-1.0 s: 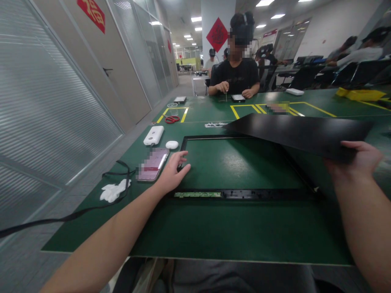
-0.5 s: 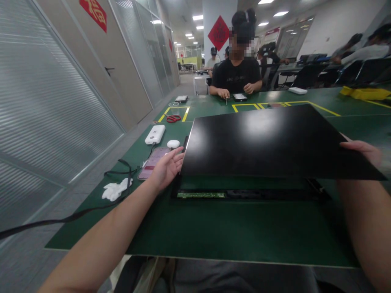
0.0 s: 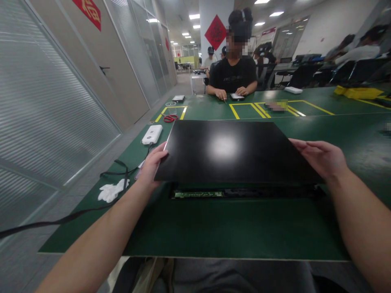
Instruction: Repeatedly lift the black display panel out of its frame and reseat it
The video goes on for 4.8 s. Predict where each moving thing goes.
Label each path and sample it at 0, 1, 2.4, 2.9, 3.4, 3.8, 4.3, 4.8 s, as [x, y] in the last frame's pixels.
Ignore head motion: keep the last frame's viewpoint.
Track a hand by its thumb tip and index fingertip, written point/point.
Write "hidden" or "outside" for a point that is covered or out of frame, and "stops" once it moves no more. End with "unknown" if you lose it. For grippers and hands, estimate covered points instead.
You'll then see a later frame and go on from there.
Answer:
black display panel: [231, 151] [230, 156] [231, 159] stops
left hand: [171, 152]/[175, 141] [173, 155]/[174, 147] [179, 157]/[180, 150] [181, 158]/[182, 146] [183, 159]/[184, 146] [183, 158]/[183, 146] [184, 159]/[183, 147] [186, 161]/[186, 148]
right hand: [304, 143]/[288, 141] [298, 145]/[292, 143] [301, 142]/[293, 145] [301, 143]/[294, 146] [294, 144]/[288, 149] [291, 146]/[287, 151] [288, 148]/[287, 151] [285, 151]/[286, 153]

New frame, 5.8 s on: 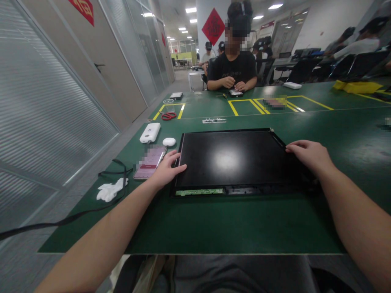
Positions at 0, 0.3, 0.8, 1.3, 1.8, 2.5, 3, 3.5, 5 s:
left hand: [187, 166]/[185, 155] [187, 168]/[185, 157] [186, 167]/[184, 157] [186, 168]/[184, 157] [186, 167]/[184, 155] [181, 165]/[183, 154] [177, 166]/[184, 155] [179, 161]/[179, 149] [185, 156]/[184, 151]
right hand: [287, 148]/[288, 150] [290, 148]/[288, 150] [290, 148]/[289, 151] [289, 149]/[289, 152] [289, 149]/[289, 151] [295, 148]/[294, 149] stops

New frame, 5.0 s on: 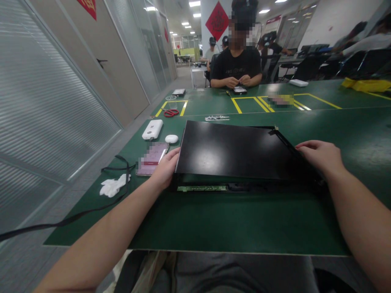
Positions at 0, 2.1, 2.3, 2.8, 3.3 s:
black display panel: [237, 151] [239, 146] [239, 145] [247, 141] [279, 132]
left hand: [188, 154]/[187, 148] [185, 159]/[186, 138] [181, 157]/[185, 137] [178, 152]/[183, 135] [188, 155]/[191, 151]
right hand: [298, 149]/[297, 150] [295, 144]/[295, 146] [303, 139]/[299, 143] [315, 132]/[296, 136] [339, 137]/[337, 135]

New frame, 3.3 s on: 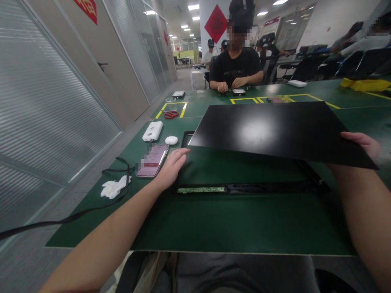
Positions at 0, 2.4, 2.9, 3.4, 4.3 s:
black display panel: [278, 133] [332, 131] [290, 126] [241, 148] [233, 152]
left hand: [187, 156]/[190, 152] [182, 168]/[191, 157] [178, 150]/[178, 144] [178, 155]/[183, 143] [182, 156]/[181, 144]
right hand: [336, 137]/[334, 134] [346, 144]/[358, 146] [338, 137]/[341, 134] unknown

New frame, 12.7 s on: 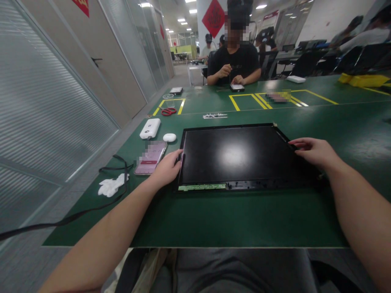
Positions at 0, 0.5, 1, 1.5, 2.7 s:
left hand: [181, 161]/[184, 150] [181, 161]/[185, 151] [181, 161]/[185, 151] [181, 160]/[185, 151] [182, 154]/[175, 143]

